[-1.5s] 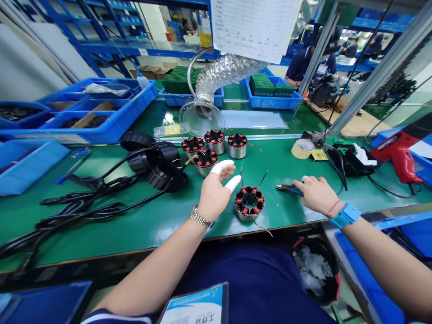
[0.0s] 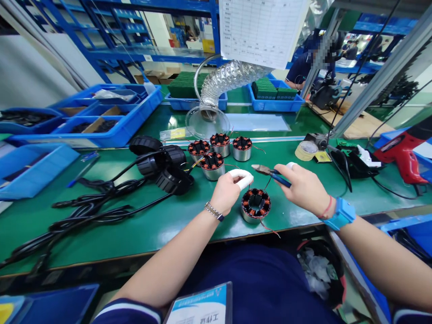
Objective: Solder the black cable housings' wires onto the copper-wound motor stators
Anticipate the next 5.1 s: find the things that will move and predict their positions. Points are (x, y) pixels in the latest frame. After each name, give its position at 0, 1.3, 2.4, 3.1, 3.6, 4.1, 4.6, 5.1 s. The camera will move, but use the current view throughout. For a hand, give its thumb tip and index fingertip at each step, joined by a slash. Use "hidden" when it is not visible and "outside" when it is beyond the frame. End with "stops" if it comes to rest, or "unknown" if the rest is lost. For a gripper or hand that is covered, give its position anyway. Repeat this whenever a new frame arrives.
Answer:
blue-handled cutting pliers: (273, 174) (303, 192) (303, 192) (295, 187) (298, 205) (289, 205) (287, 206) (304, 195)
left hand: (253, 178)/(252, 177) (261, 221)/(262, 217) (266, 211)/(266, 214) (269, 204)/(271, 212) (271, 208)/(273, 207) (272, 210)/(273, 210) stops
right hand: (279, 180)/(276, 171) (262, 200)/(260, 206) (266, 198)/(270, 209) (299, 197)/(304, 184) (302, 214)/(302, 195) (296, 212)/(296, 192) (297, 211)/(297, 198) (302, 206)/(304, 194)

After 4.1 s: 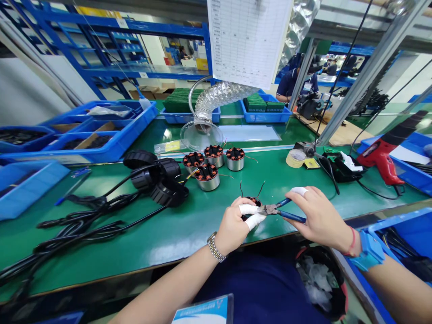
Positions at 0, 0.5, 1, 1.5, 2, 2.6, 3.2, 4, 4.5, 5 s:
blue-handled cutting pliers: (279, 210) (278, 212) (293, 200) (302, 194) (309, 199) stops
copper-wound motor stator: (252, 210) (251, 210) (252, 210) (249, 213) (248, 214) (275, 153) stops
copper-wound motor stator: (235, 158) (235, 158) (235, 158) (235, 158) (235, 158) (235, 158) (242, 166) (246, 215) stops
left hand: (264, 216)/(265, 216) (264, 216)/(265, 215) (263, 217)/(264, 216) (251, 229)/(239, 195) (253, 233)/(248, 196) (242, 205)/(245, 192) (238, 200)/(241, 195) (238, 197)/(235, 206) (238, 194)/(237, 198) (227, 188)/(229, 188)
right hand: (286, 216)/(285, 198) (288, 216)/(287, 203) (292, 210)/(294, 199) (305, 202)/(311, 191) (255, 233)/(251, 213) (273, 154)/(278, 151) (249, 161)/(250, 161) (244, 222)/(246, 204) (240, 226)/(245, 220) (240, 226)/(244, 222)

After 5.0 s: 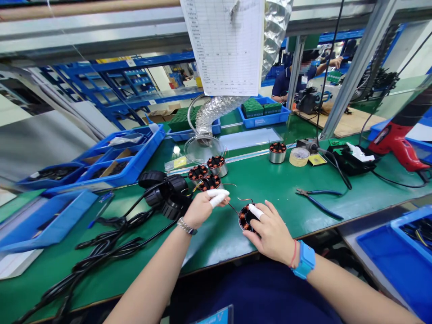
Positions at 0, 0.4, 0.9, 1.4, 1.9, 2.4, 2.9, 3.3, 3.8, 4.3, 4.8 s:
copper-wound motor stator: (248, 220) (247, 220) (247, 219) (247, 220) (250, 222) (250, 221) (240, 211) (238, 211) (239, 210) (243, 212) (244, 215)
left hand: (228, 197)/(232, 196) (250, 198)/(248, 200) (247, 193)/(246, 192) (246, 191)/(244, 189) (228, 203)/(232, 193) (246, 250)/(249, 236) (245, 226)/(250, 215) (252, 221)/(252, 221) (252, 219)/(253, 220) (249, 213)/(251, 213) (250, 212)/(252, 213)
right hand: (245, 234)/(250, 228) (248, 234)/(251, 231) (247, 234)/(251, 232) (248, 234)/(250, 233) (260, 244)/(255, 232) (283, 220)/(275, 215) (249, 225)/(248, 224) (239, 206)/(249, 213) (245, 202)/(248, 210) (257, 216)/(249, 208) (270, 214)/(263, 199)

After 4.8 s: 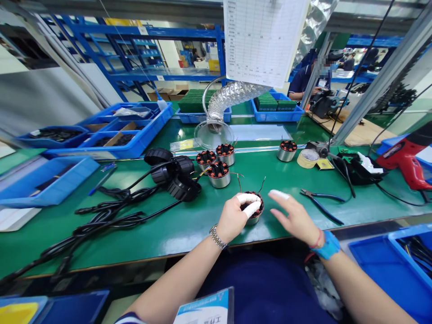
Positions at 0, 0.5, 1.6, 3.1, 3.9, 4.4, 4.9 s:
blue-handled cutting pliers: (321, 202) (313, 195) (276, 201) (283, 182) (288, 181) (286, 197) (263, 179)
left hand: (259, 204)/(260, 205) (261, 204)/(262, 208) (261, 205)/(264, 207) (267, 184)/(267, 185) (268, 180)/(265, 187) (241, 186)/(234, 179) (247, 183)/(246, 184)
right hand: (276, 209)/(271, 194) (313, 201)/(314, 194) (280, 208)/(279, 194) (282, 191)/(284, 176) (286, 186)/(290, 176) (290, 204)/(289, 192) (269, 189)/(270, 172)

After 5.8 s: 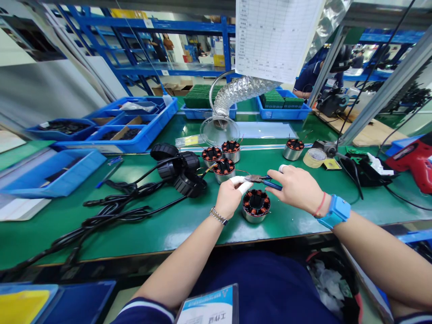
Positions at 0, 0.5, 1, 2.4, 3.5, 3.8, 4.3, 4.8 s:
blue-handled cutting pliers: (265, 181) (291, 174) (294, 198) (334, 201) stops
copper-wound motor stator: (256, 205) (256, 205) (255, 206) (256, 206) (277, 152) stops
copper-wound motor stator: (225, 170) (225, 170) (225, 170) (225, 170) (225, 170) (224, 170) (253, 201) (261, 219)
left hand: (253, 183)/(254, 183) (254, 179)/(253, 183) (256, 199)/(252, 188) (255, 198)/(253, 189) (230, 186)/(225, 169) (232, 184)/(226, 169) (246, 205)/(249, 201) (265, 202)/(269, 198)
right hand: (268, 188)/(271, 175) (289, 183)/(295, 171) (297, 206)/(295, 190) (271, 184)/(263, 182) (276, 154)/(281, 151) (264, 182)/(261, 176) (279, 197)/(272, 194) (261, 190)/(260, 195)

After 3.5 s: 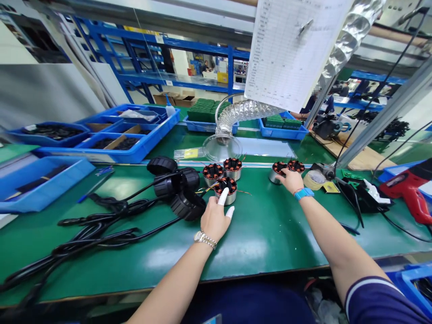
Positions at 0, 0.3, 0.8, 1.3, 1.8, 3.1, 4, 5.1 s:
copper-wound motor stator: (226, 190) (225, 190) (256, 229) (266, 250) (265, 249) (249, 224) (256, 233) (254, 234)
left hand: (230, 207)/(226, 189) (232, 205)/(227, 189) (249, 233)/(252, 228) (269, 230)/(272, 225) (272, 226)/(271, 228) (237, 230)/(233, 217) (252, 220)/(254, 208) (252, 204)/(252, 204)
right hand: (277, 175)/(281, 171) (265, 204)/(262, 197) (283, 224)/(275, 219) (265, 217)/(264, 223) (269, 215)/(265, 218) (281, 274)/(274, 262) (264, 209)/(262, 208) (258, 230)/(258, 211)

